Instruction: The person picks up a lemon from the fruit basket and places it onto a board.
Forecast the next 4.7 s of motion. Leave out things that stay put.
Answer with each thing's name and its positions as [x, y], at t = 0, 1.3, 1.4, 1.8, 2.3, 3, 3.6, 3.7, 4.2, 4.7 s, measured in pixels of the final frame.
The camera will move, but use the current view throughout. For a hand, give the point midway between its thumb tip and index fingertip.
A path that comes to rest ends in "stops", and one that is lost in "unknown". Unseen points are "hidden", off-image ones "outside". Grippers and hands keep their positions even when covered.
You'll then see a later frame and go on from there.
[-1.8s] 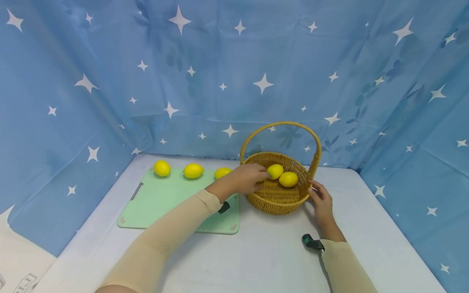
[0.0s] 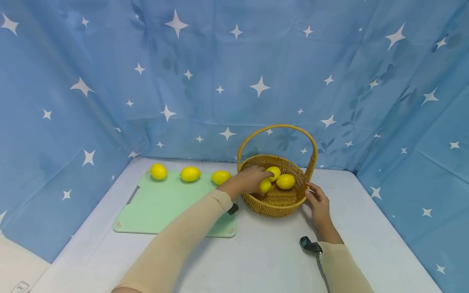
yellow lemon: [265, 186] [249, 185] [245, 187] [231, 194] [221, 203] [221, 209] stops
left hand: [273, 186] [257, 190] [254, 191] [240, 198] [229, 207] [227, 213] stops

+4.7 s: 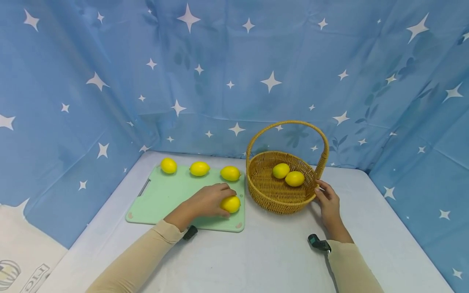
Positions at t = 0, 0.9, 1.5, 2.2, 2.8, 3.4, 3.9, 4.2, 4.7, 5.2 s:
yellow lemon: [294, 178] [294, 178] [294, 178] [294, 178] [298, 180] [298, 177] [301, 182] [303, 193] [297, 196] [293, 196]
left hand: [237, 207] [259, 197] [289, 188] [302, 186] [308, 185] [308, 189] [308, 186] [308, 193] [301, 193] [295, 197]

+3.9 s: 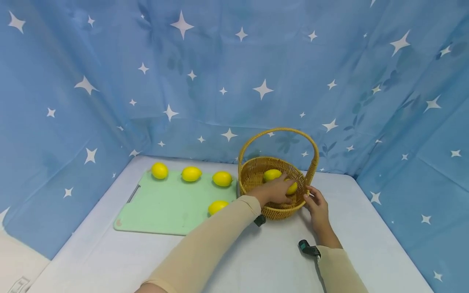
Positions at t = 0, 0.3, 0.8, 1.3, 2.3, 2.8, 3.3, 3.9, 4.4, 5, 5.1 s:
yellow lemon: [292, 187] [294, 198] [288, 200] [285, 200] [275, 194] [265, 192] [247, 191] [228, 192] [211, 191] [196, 197] [194, 198]
left hand: [299, 191] [299, 198] [292, 198] [286, 202] [278, 196] [267, 194] [250, 193] [230, 194] [212, 195] [197, 200] [195, 201]

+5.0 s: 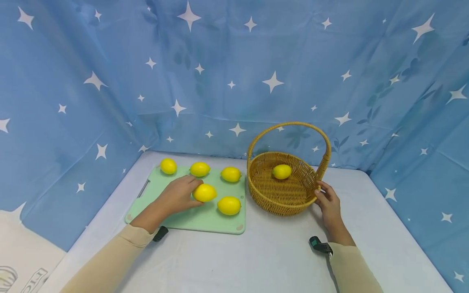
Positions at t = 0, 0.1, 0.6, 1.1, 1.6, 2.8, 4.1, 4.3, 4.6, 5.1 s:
yellow lemon: [204, 193] [203, 194] [195, 197] [194, 199] stops
left hand: [206, 196] [203, 196] [196, 201] [195, 203] [194, 204] [199, 204] [265, 192] [272, 191] [276, 188] [286, 187]

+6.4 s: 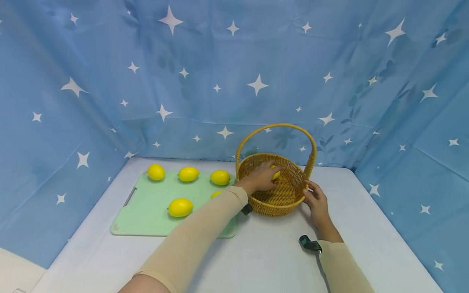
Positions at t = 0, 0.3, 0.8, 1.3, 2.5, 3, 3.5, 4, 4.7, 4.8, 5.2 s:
yellow lemon: [276, 174] [276, 175] [278, 177] [277, 181] [275, 184] [272, 184] [266, 183] [261, 184] [255, 187] [254, 187] [242, 188]
left hand: [285, 178] [286, 179] [285, 176] [281, 181] [279, 184] [278, 183] [272, 185] [268, 185] [261, 188] [259, 188] [247, 189]

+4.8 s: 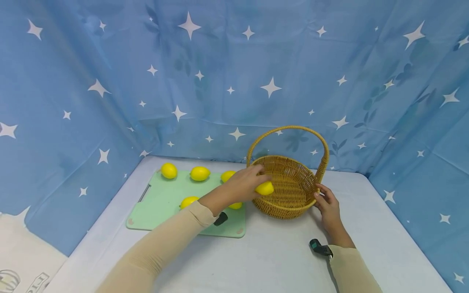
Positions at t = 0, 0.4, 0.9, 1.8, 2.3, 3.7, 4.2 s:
yellow lemon: [265, 188] [253, 189] [238, 189] [210, 189] [192, 188] [163, 202] [162, 201]
left hand: [270, 190] [258, 190] [243, 192] [214, 191] [196, 190] [167, 203] [166, 202]

